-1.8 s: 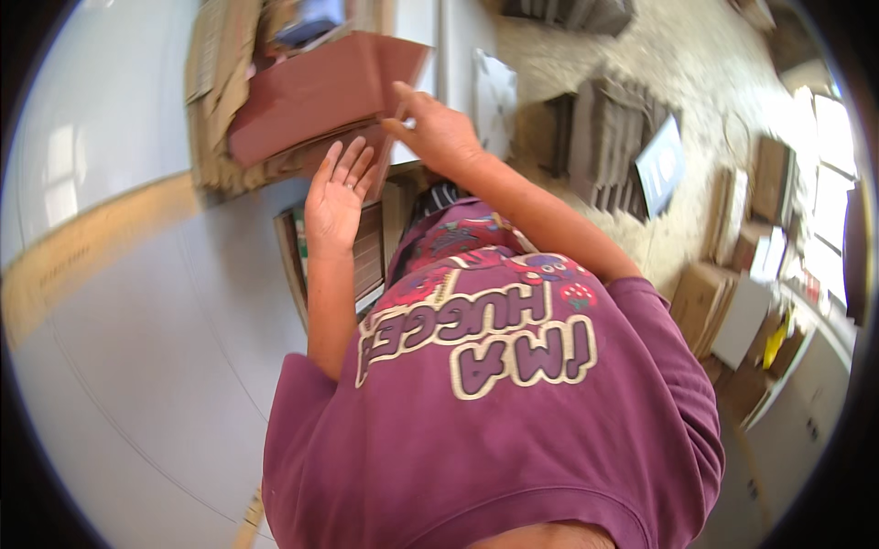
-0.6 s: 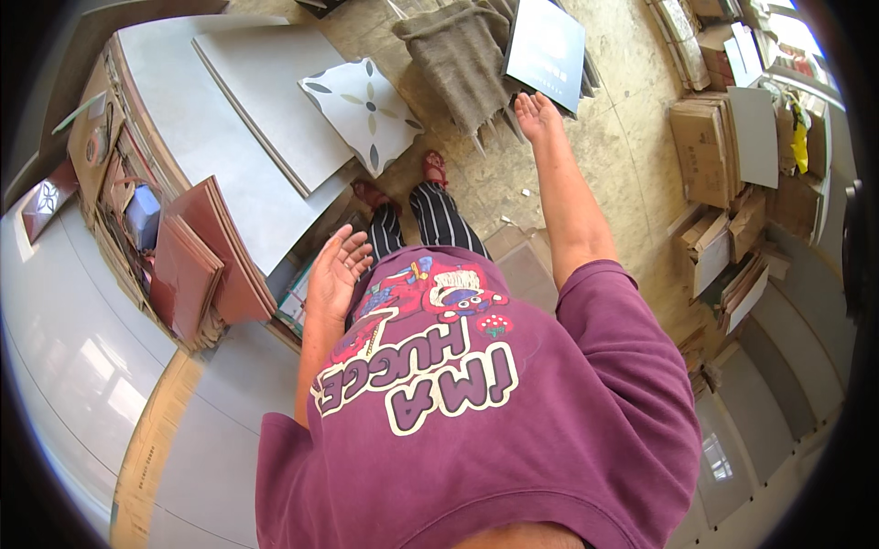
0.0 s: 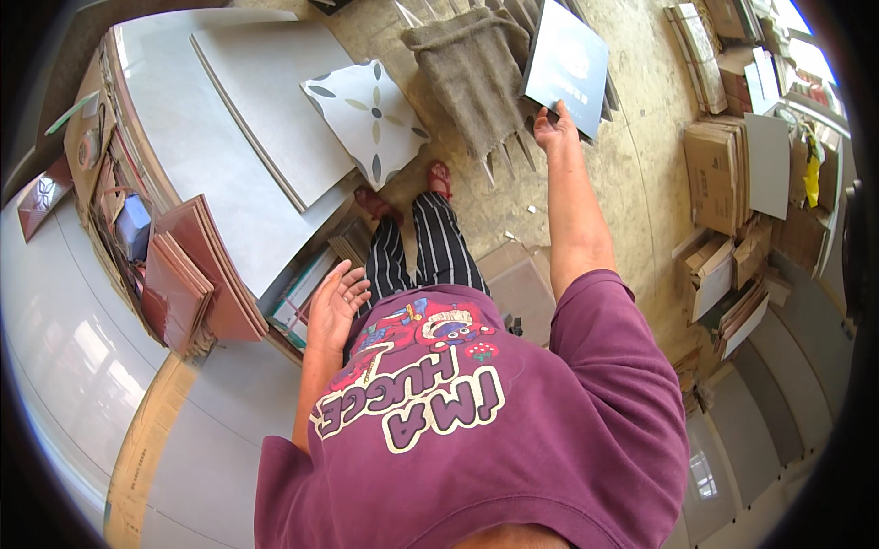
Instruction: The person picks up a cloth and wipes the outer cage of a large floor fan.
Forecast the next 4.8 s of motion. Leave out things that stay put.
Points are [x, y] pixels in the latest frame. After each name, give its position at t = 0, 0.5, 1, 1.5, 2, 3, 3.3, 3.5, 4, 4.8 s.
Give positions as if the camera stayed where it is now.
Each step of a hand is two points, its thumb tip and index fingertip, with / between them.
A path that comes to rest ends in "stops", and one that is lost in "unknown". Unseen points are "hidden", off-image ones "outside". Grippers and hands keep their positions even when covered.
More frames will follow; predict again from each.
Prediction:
gray sample book with white lettering: [567, 66] [582, 64] [558, 93] [199, 221] [143, 314] [162, 288] [146, 302] [147, 317] [146, 306] [146, 306]
left hand: [336, 275]/[348, 263] [342, 271]/[356, 258] [396, 246]/[409, 225] [274, 275]/[288, 216] [162, 346]/[161, 324] [158, 348]/[159, 336] [153, 356]/[138, 348] [210, 333]/[170, 310] [299, 277]/[281, 253] [359, 280]/[350, 257]
right hand: [561, 100]/[555, 105] [595, 96]/[592, 106] [614, 162]/[608, 149] [392, 184]/[376, 173] [191, 294]/[201, 284] [173, 317]/[196, 316] [175, 328]/[192, 331] [174, 292]/[173, 318] [463, 126]/[456, 125] [491, 121]/[491, 125]

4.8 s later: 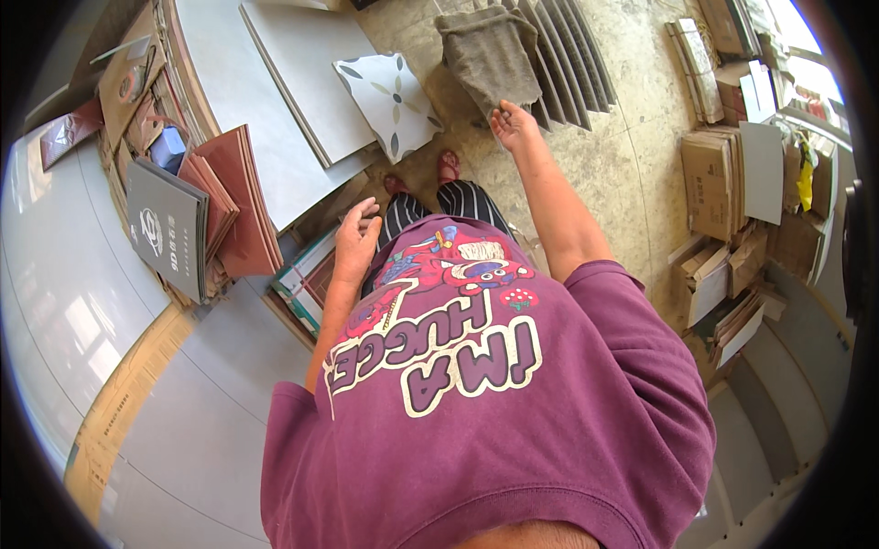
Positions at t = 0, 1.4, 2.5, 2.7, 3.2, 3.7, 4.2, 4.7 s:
gray-brown cloth: [490, 58] [602, 222] [639, 233] [650, 238] [679, 234] [710, 208] [723, 152] [742, 73]
left hand: [378, 221]/[372, 201] [364, 237]/[365, 235] [446, 173]/[441, 174] [467, 156]/[461, 157] [537, 156]/[517, 148] [578, 152]/[561, 147] [611, 120]/[598, 121] [683, 41]/[676, 32]
right hand: [502, 100]/[502, 104] [631, 246]/[627, 248] [664, 264]/[661, 266] [671, 260]/[667, 263] [693, 252]/[690, 255] [720, 219]/[718, 220] [741, 169]/[739, 172] [749, 66]/[745, 66]

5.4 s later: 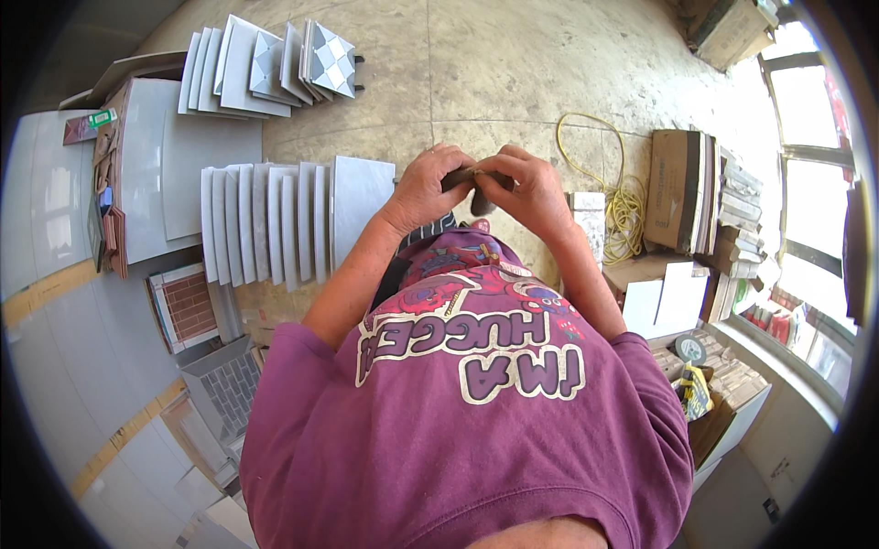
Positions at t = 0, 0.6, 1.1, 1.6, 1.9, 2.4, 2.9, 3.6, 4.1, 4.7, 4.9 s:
gray-brown cloth: [477, 185] [428, 79] [423, 10] outside outside outside outside outside outside outside outside
left hand: [469, 185]/[472, 169] [439, 98]/[435, 85] [403, 45]/[395, 34] [402, 2]/outside outside outside outside outside outside outside outside
right hand: [486, 180]/[482, 174] [451, 67]/[446, 60] outside outside outside outside outside outside outside outside outside

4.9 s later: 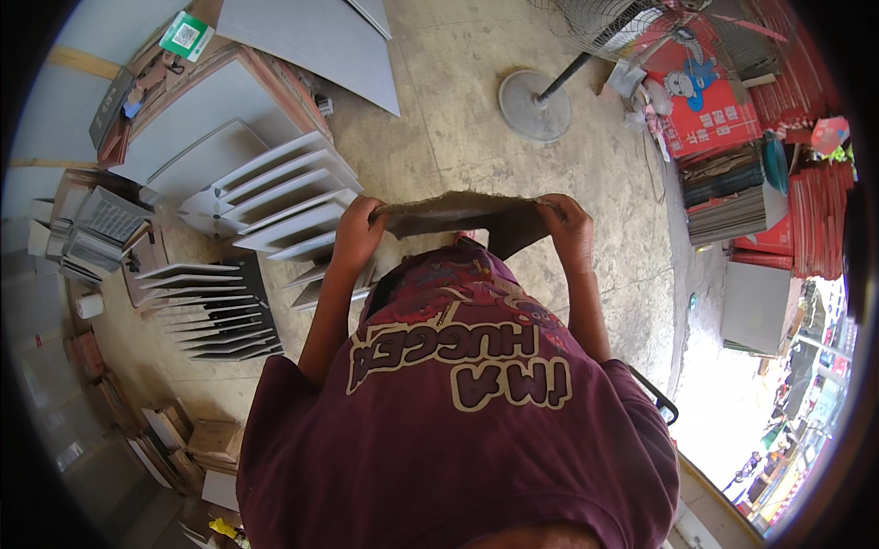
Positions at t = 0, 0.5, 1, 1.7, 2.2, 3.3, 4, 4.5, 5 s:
gray-brown cloth: [464, 217] [490, 145] [512, 105] [528, 37] [546, 40] [561, 29] [560, 12] [540, 30] [561, 21]
left hand: [384, 216]/[381, 209] [406, 176]/[401, 168] [431, 104]/[428, 97] [442, 4]/[439, 5] outside/[465, 1] [568, 41]/[563, 21] outside outside outside
right hand: [542, 207]/[545, 201] [561, 143]/[559, 135] [591, 111]/[588, 103] [624, 68]/[623, 66] [638, 63]/[636, 62] [585, 24]/[576, 21] [588, 50]/[591, 46] [578, 54]/[575, 48] [610, 29]/[608, 25]

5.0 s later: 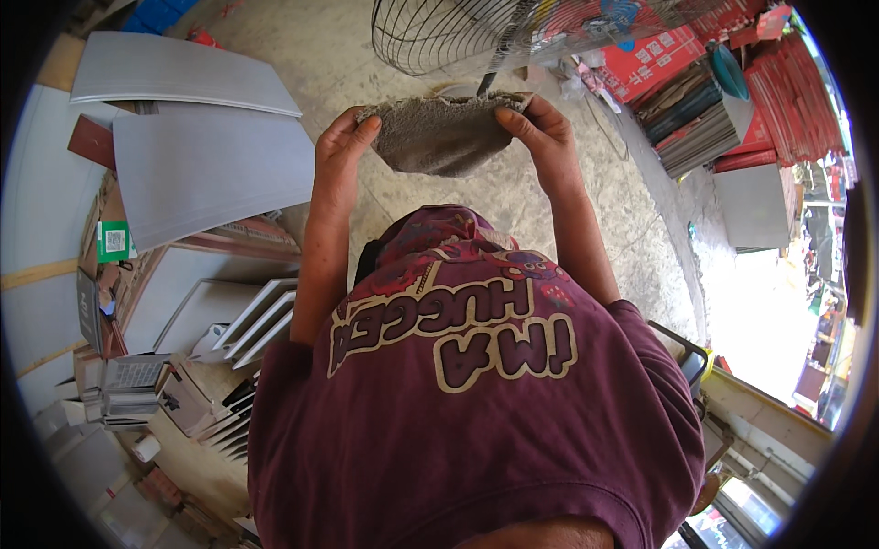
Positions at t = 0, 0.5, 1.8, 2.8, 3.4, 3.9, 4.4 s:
gray-brown cloth: [439, 135] [448, 147] [474, 143] [471, 143] [469, 145] stops
left hand: [372, 120]/[377, 109] [391, 136]/[404, 128] [445, 155]/[434, 133] [409, 133]/[393, 116] [407, 135]/[391, 121] [403, 139]/[397, 125] [403, 141]/[393, 132]
right hand: [502, 114]/[498, 104] [505, 119]/[501, 112] [500, 117]/[496, 113] [539, 123]/[527, 107] [538, 128]/[527, 114] unknown

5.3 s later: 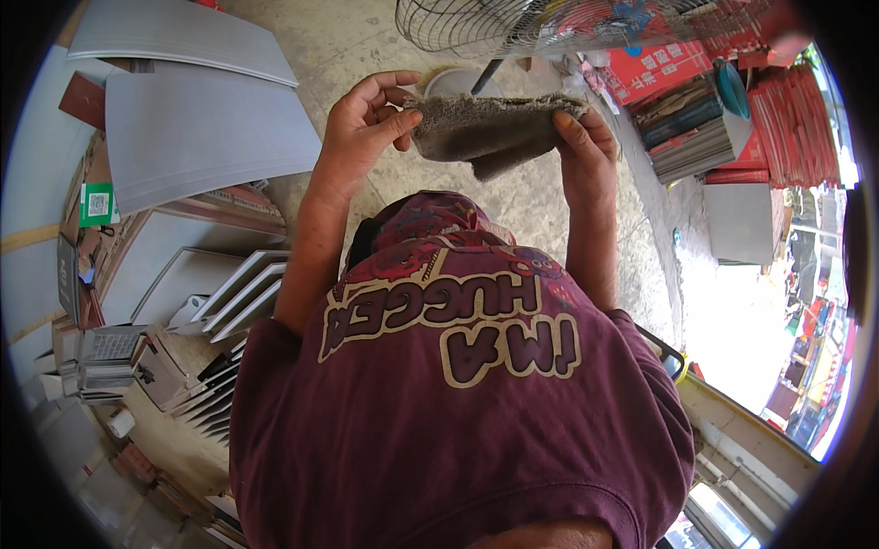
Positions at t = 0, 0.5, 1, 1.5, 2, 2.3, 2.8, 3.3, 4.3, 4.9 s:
gray-brown cloth: [489, 130] [483, 135] [455, 142] [452, 138] [457, 135] [456, 136] [447, 144] [448, 144] [460, 138] [465, 137]
left hand: [421, 114]/[419, 92] [445, 120]/[430, 118] [435, 102]/[416, 119] [435, 100]/[439, 115] [439, 119]/[444, 105] [439, 111]/[439, 98] [436, 103]/[428, 106] [442, 103]/[441, 114] [442, 129]/[447, 119] [439, 129]/[444, 116]
right hand: [563, 118]/[555, 102] [542, 119]/[537, 108] [488, 144]/[484, 127] [463, 156]/[458, 138] [480, 143]/[476, 126] [485, 138]/[481, 124] [469, 151]/[465, 132] [460, 161]/[459, 137] [470, 140]/[476, 119] [481, 136]/[484, 116]

